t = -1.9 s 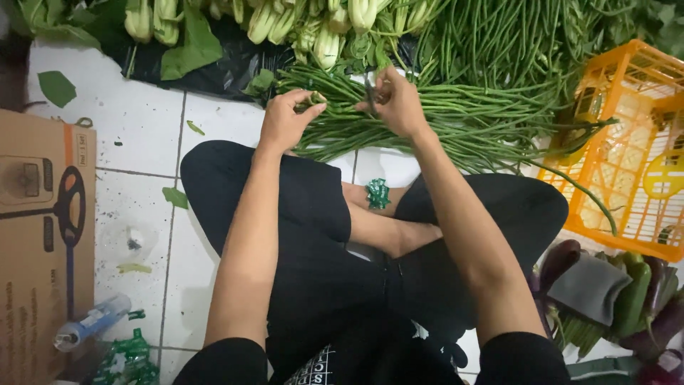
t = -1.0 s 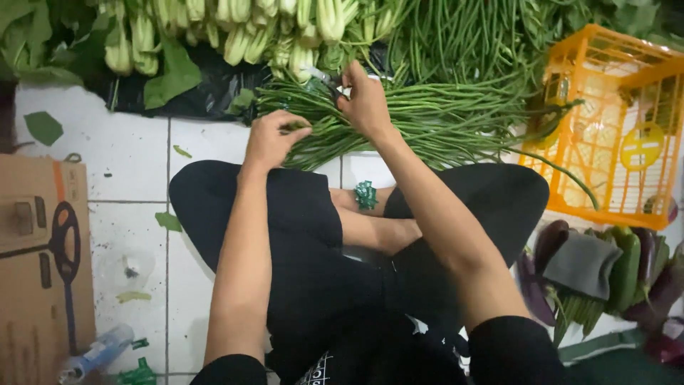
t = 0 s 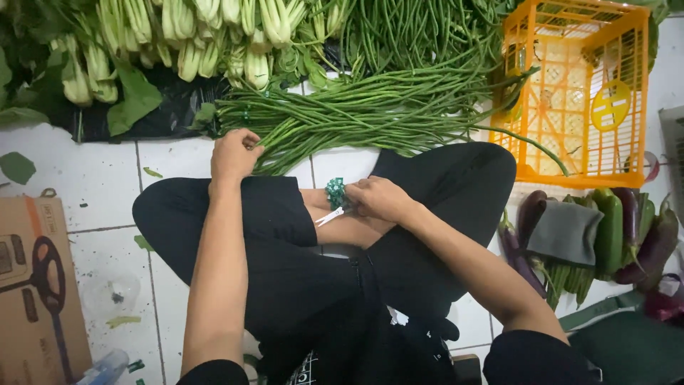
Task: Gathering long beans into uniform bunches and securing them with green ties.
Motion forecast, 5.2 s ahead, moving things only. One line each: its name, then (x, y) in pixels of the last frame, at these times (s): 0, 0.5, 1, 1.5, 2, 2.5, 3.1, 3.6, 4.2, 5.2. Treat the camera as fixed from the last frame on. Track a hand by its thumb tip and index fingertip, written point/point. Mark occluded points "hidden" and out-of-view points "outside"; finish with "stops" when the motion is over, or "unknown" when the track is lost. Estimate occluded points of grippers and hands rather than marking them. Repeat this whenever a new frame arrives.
small black-handled scissors: (340, 212) (341, 207) (347, 186) (360, 169) (356, 171) (355, 164) (355, 161) (360, 158) (357, 156) (359, 152)
bunch of long beans: hidden hidden hidden (347, 110) (346, 111) (346, 108) (359, 110) (362, 107) stops
left hand: (259, 149)/(256, 142) (262, 145)/(266, 141) (255, 142)/(258, 144) (238, 133)/(235, 122) (238, 124)/(235, 121) (249, 112)/(238, 109) (251, 110)/(245, 104) (254, 117)/(251, 110) (256, 115)/(254, 109) (260, 119)/(255, 111)
right hand: (364, 206)/(359, 198) (362, 207)/(358, 197) (362, 193)/(359, 180) (368, 184)/(371, 172) (367, 184)/(368, 173) (366, 179)/(368, 167) (365, 177)/(368, 165) (364, 174)/(366, 161) (359, 172)/(366, 167) (363, 166)/(366, 154)

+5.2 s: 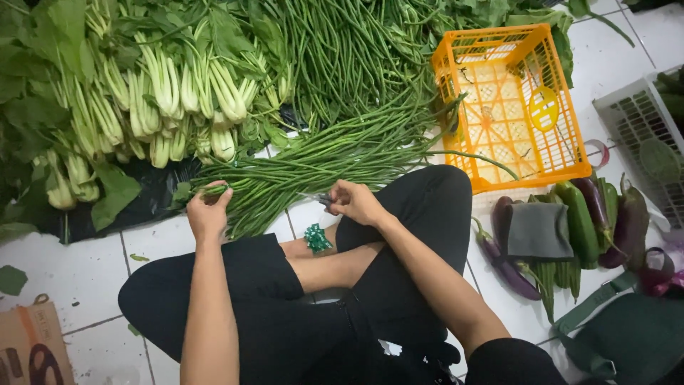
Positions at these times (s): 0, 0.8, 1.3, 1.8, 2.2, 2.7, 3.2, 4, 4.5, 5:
small black-handled scissors: (326, 200) (329, 196) (328, 197) (294, 191) (272, 184) (269, 183) (266, 184) (268, 182) (253, 165) (249, 163)
shiny green tie: (228, 187) hidden hidden (225, 182) (229, 179) (230, 179) (234, 179) (230, 180) (239, 175) (248, 170)
left hand: (229, 191)/(223, 184) (230, 192)/(225, 186) (228, 189)/(222, 184) (218, 181)/(215, 177) (218, 177)/(220, 173) (218, 177)/(221, 175) (219, 176)/(228, 180) (220, 179)/(229, 183) (224, 178)/(229, 181) (239, 183)/(238, 186)
right hand: (332, 212)/(333, 200) (333, 204)/(329, 192) (328, 208)/(328, 195) (308, 203)/(305, 184) (286, 193)/(284, 178) (284, 197)/(281, 182) (276, 199)/(275, 184) (278, 193)/(279, 182) (258, 174)/(256, 163) (251, 168)/(255, 159)

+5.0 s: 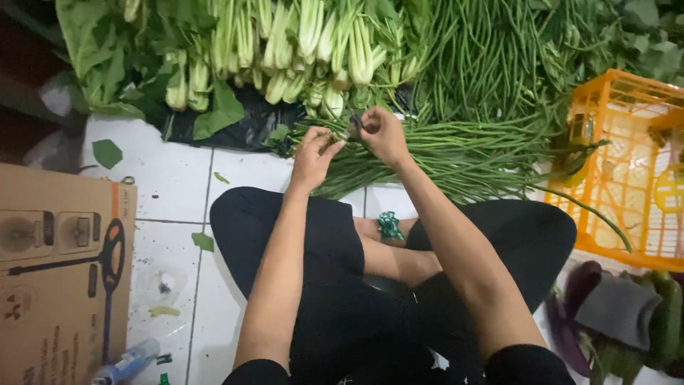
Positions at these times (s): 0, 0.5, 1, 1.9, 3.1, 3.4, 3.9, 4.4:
small black-handled scissors: (356, 124) (400, 162) (385, 247) (398, 219) (398, 217) (402, 214) (440, 191) (433, 197)
bunch of long beans: (433, 144) (418, 151) (413, 163) (414, 174) (414, 174) (414, 174) hidden hidden
shiny green tie: (352, 130) (370, 176) (388, 222) hidden hidden hidden hidden hidden
shiny green tie: hidden hidden hidden hidden (309, 138) (318, 128) (392, 211) (391, 222)
left hand: (344, 141)/(339, 143) (328, 151)/(325, 151) (317, 173)/(317, 173) (313, 158)/(301, 142) (311, 142)/(309, 141) (322, 137)/(316, 127) (394, 223)/(392, 201) (392, 231)/(388, 219)
right hand: (356, 130)/(363, 122) (411, 166)/(416, 156) (400, 241)/(400, 232) (407, 230)/(407, 217) (407, 228)/(407, 216) (410, 224)/(410, 213) (425, 199)/(439, 195) (418, 203)/(431, 197)

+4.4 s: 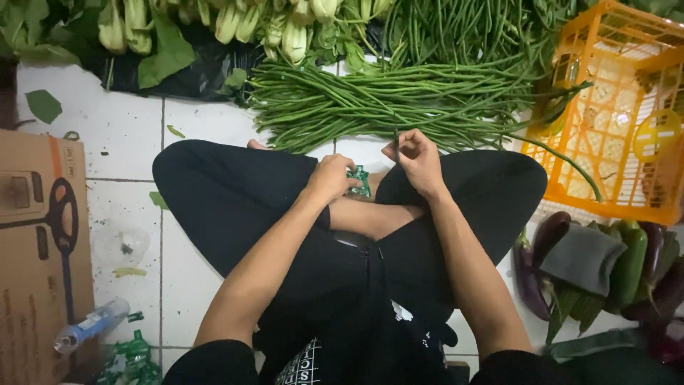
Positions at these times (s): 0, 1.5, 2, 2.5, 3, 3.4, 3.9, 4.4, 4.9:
small black-handled scissors: (397, 144) (383, 144) (366, 139) (301, 75) (307, 63) (308, 77) (315, 99) (317, 96) (318, 94)
left hand: (356, 183)/(353, 171) (273, 82)/(275, 68) (289, 91)/(280, 92) (275, 101)/(267, 95) (282, 90)/(273, 83) (267, 60)/(267, 58) (267, 57)/(268, 57) (260, 53)/(271, 58) (263, 52)/(273, 61)
right hand: (381, 151)/(395, 145) (373, 155)/(384, 146) (363, 147)/(368, 136) (312, 90)/(316, 74) (312, 81)/(317, 67) (319, 97)/(323, 80) (325, 117)/(330, 100) stops

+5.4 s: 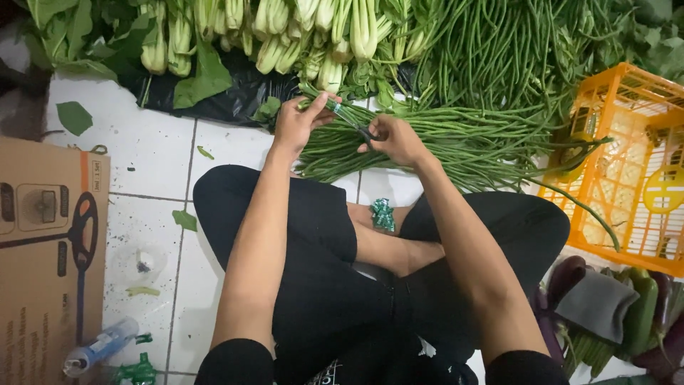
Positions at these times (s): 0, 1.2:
small black-handled scissors: (363, 132) (363, 104)
right hand: (363, 147)/(370, 137) (364, 116)/(368, 103)

